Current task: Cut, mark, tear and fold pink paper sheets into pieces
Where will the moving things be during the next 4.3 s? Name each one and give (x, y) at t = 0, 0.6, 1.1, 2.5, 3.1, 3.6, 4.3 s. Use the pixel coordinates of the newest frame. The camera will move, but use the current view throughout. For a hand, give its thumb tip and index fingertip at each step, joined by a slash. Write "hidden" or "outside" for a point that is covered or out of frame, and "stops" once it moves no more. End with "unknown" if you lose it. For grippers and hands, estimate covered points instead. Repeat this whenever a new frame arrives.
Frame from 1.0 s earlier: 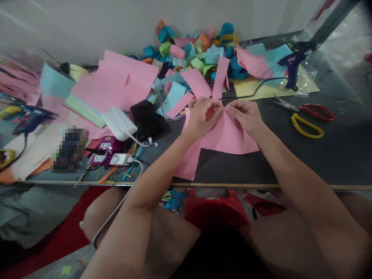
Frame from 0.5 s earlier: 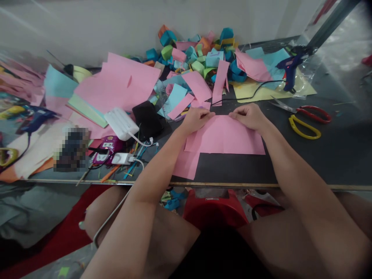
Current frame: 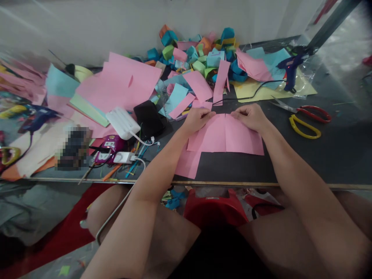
pink paper sheet: (226, 134) (225, 128) (225, 117) (247, 106) (244, 102) (244, 96) (233, 102)
pink paper half-sheet: hidden hidden hidden hidden (207, 97) (208, 95) (225, 103)
left hand: (214, 112)/(201, 119) (205, 110)/(199, 111) (193, 97)/(193, 101) unknown
right hand: (229, 114)/(233, 119) (238, 113)/(246, 111) (250, 93)/(249, 108) (256, 92)/(262, 105) (254, 97)/(256, 110) (254, 90)/(255, 108) (251, 89)/(248, 109)

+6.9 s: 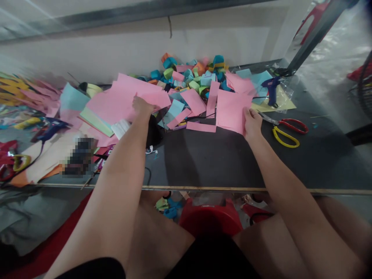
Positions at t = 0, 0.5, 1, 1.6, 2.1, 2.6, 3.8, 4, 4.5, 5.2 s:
pink paper sheet: (232, 111) (231, 111) (229, 114) (233, 110) (232, 110) (223, 116) (220, 113) (220, 120) (233, 130) (227, 132)
pink paper half-sheet: (231, 112) (230, 113) (228, 115) (232, 112) (232, 111) (223, 117) (220, 114) (220, 121) (233, 130) (227, 132)
wide pink paper strip: (156, 99) (163, 99) (167, 100) (172, 101) stops
narrow pink paper strip: (201, 126) (201, 126) (201, 126) (203, 127) (182, 95) hidden hidden hidden hidden hidden
left hand: (165, 101)/(147, 95) (155, 105)/(135, 98) unknown
right hand: (243, 105)/(242, 111) (243, 106)/(241, 111) (240, 106)/(240, 111) (245, 105)/(243, 110) (246, 104)/(244, 110) (236, 108)/(234, 112) (221, 120)/(223, 119) (218, 124)/(220, 122) (225, 118)/(226, 120) (226, 123)/(225, 122)

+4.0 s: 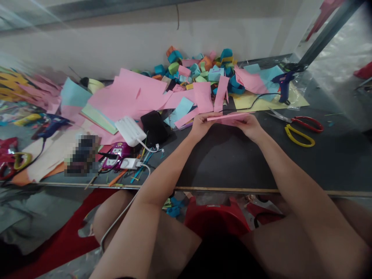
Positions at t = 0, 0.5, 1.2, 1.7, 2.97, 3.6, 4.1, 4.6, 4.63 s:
pink paper sheet: (228, 118) (243, 128) (237, 131) (238, 132) (234, 132) (231, 129) (230, 123) (226, 117) (226, 117)
pink paper half-sheet: (228, 119) (243, 128) (236, 130) (235, 131) (231, 132) (229, 129) (233, 119) (231, 111) (231, 111)
pink paper strip: (221, 94) (221, 94) (221, 94) (221, 94) (224, 95) (219, 93) (231, 103) stops
left hand: (219, 117)/(218, 116) (222, 128)/(236, 124) (223, 126)/(232, 122) (223, 130)/(232, 123) (224, 130)/(231, 122) (221, 130)/(229, 120) (217, 126)/(225, 116) (213, 124)/(221, 113) (213, 124)/(221, 113)
right hand: (228, 122)/(228, 119) (235, 115)/(236, 118) (236, 121)/(234, 120) (233, 102)/(227, 96) (232, 101)/(230, 102) (234, 102)/(231, 99) (239, 94)/(237, 92) (246, 89)/(243, 88) (245, 90)/(241, 89)

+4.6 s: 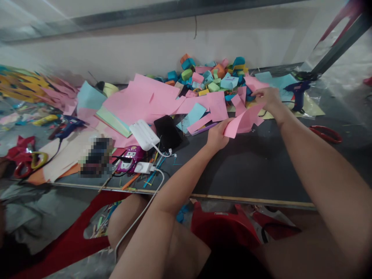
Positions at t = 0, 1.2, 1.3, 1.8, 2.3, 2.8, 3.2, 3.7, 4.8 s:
pink paper sheet: (239, 124) (216, 108) (214, 107) (221, 112) (228, 117) (228, 127) (235, 132) (239, 132) (240, 132)
pink paper half-sheet: (247, 119) (233, 105) (236, 108) (251, 100) (266, 92) stops
left hand: (225, 130)/(234, 120) (213, 112)/(214, 118) (213, 112)/(214, 117) unknown
right hand: (257, 98)/(253, 96) (235, 99)/(241, 102) (235, 102)/(241, 103) unknown

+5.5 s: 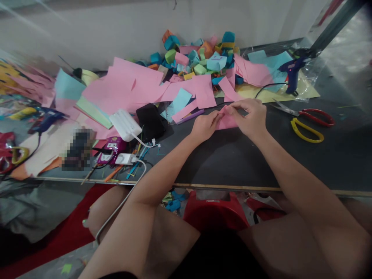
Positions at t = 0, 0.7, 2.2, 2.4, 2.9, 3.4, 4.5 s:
pink paper sheet: (227, 119) (222, 107) (223, 108) (223, 108) (222, 107) (222, 107) (221, 105)
left hand: (221, 113)/(217, 120) (210, 104)/(210, 114) (213, 105)/(206, 118) (214, 105)/(206, 117) (215, 104)/(205, 118) stops
right hand: (225, 106)/(226, 109) (223, 111)/(227, 112) (230, 105)/(234, 112) (230, 105)/(234, 112) (231, 104)/(236, 114) (231, 104)/(237, 115) (242, 93)/(242, 101)

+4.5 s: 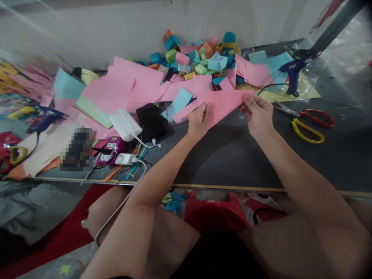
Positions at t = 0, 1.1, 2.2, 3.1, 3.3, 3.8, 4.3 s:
pink paper sheet: (221, 105) (222, 105) (223, 105) (216, 124) (220, 104) (219, 112) (212, 106)
left hand: (213, 103)/(204, 116) (213, 104)/(205, 117) (213, 103)/(210, 113) (244, 95)/(239, 100) (244, 64)/(233, 74) (238, 66)/(225, 77) (221, 63)/(213, 72)
right hand: (243, 93)/(243, 101) (244, 91)/(244, 97) (237, 97)/(236, 105) (227, 104)/(231, 112) (219, 115)/(221, 117) (223, 108)/(226, 120) (210, 126)/(212, 131)

